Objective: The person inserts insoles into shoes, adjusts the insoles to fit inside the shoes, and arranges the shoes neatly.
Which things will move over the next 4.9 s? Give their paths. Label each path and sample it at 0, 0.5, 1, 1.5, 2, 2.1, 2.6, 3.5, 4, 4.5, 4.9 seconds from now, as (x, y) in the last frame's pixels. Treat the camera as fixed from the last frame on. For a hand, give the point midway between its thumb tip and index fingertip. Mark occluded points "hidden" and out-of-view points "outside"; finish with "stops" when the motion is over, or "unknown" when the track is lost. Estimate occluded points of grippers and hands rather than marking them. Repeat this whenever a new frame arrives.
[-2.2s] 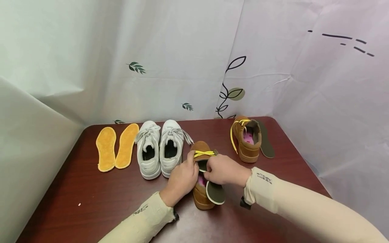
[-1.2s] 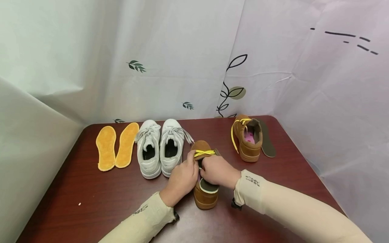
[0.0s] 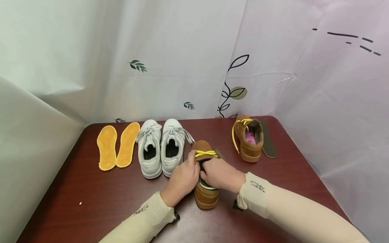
brown shoe with yellow laces: (205, 175) (206, 175) (207, 175) (207, 175) (207, 175) (207, 175) (208, 175) (218, 165) (221, 138) stops
dark olive insole: (207, 176) (207, 175) (207, 175) (207, 174) (207, 175) (207, 175) (208, 178) (219, 173) (222, 149) (223, 142) (227, 138)
left hand: (193, 157) (193, 157) (193, 158) (193, 158) (193, 158) (193, 158) (194, 159) (199, 162) (207, 140) (211, 139) (215, 141)
right hand: (202, 176) (205, 190) (207, 190) (201, 195) (207, 203) (207, 203) (204, 209) (217, 199) (220, 169) (223, 159) (226, 153)

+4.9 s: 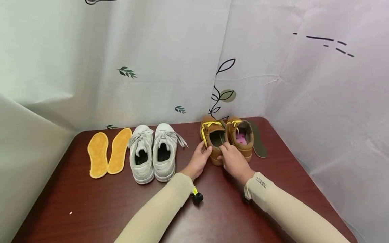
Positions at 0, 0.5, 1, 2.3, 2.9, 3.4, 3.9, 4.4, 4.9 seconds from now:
brown shoe with yellow laces: (240, 139) (240, 139) (240, 139) (241, 139) (241, 139) (245, 127) (231, 129) (208, 145) (201, 166)
left hand: (207, 143) (208, 144) (208, 143) (197, 171) (196, 171) (194, 163) (198, 158) (198, 155) (194, 174)
right hand: (217, 155) (219, 152) (220, 152) (239, 156) (240, 157) (244, 154) (232, 165) (211, 185) (203, 199)

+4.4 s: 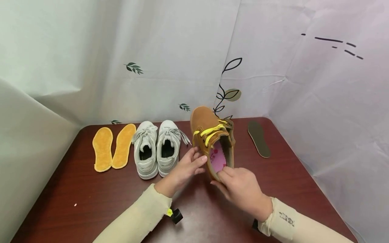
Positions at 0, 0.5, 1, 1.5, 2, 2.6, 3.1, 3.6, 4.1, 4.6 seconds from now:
brown shoe with yellow laces: (213, 143) (205, 163) (204, 170) (205, 172) stops
left hand: (202, 153) (197, 171) (196, 177) (194, 175) (195, 160) (201, 156) (206, 152) stops
right hand: (215, 182) (206, 196) (207, 205) (207, 204) (206, 203) (207, 204) (206, 204) (206, 203) (205, 200) (248, 145)

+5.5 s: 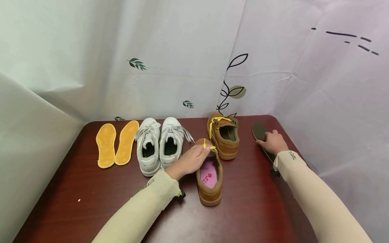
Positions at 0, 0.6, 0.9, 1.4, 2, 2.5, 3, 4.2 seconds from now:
dark olive insole: (264, 140) (264, 140) (266, 143) (267, 145) (265, 146) (256, 157) (240, 183) (216, 179)
right hand: (261, 141) (260, 141) (260, 143) (264, 146) (260, 144) (250, 156) (232, 181) (208, 178)

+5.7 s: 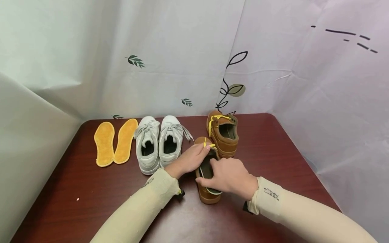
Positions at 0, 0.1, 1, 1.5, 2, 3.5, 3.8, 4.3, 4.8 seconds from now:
dark olive insole: (210, 174) (209, 174) (208, 169) (208, 166) (208, 166) (207, 168) stops
right hand: (205, 179) (206, 182) (206, 176) (205, 175) (204, 179) (201, 192) (203, 193) (207, 197) (207, 198)

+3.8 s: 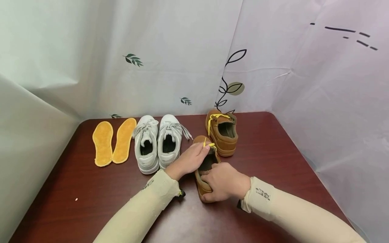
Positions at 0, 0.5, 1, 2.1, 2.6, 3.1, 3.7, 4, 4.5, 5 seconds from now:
brown shoe with yellow laces: (207, 169) (208, 169) (209, 169) (209, 169) (207, 168) (210, 169) (224, 147) (229, 140) (243, 129) (253, 127)
dark olive insole: (207, 167) (207, 169) (208, 169) (209, 170) (208, 170) (214, 175) (230, 158) (236, 150) (249, 138) (259, 134)
left hand: (209, 148) (209, 147) (206, 146) (210, 145) (192, 150) (189, 153) (199, 139) (205, 134) (222, 124) (236, 123)
right hand: (203, 192) (206, 196) (206, 197) (207, 197) (209, 201) (217, 206) (230, 188) (234, 177) (245, 166) (254, 159)

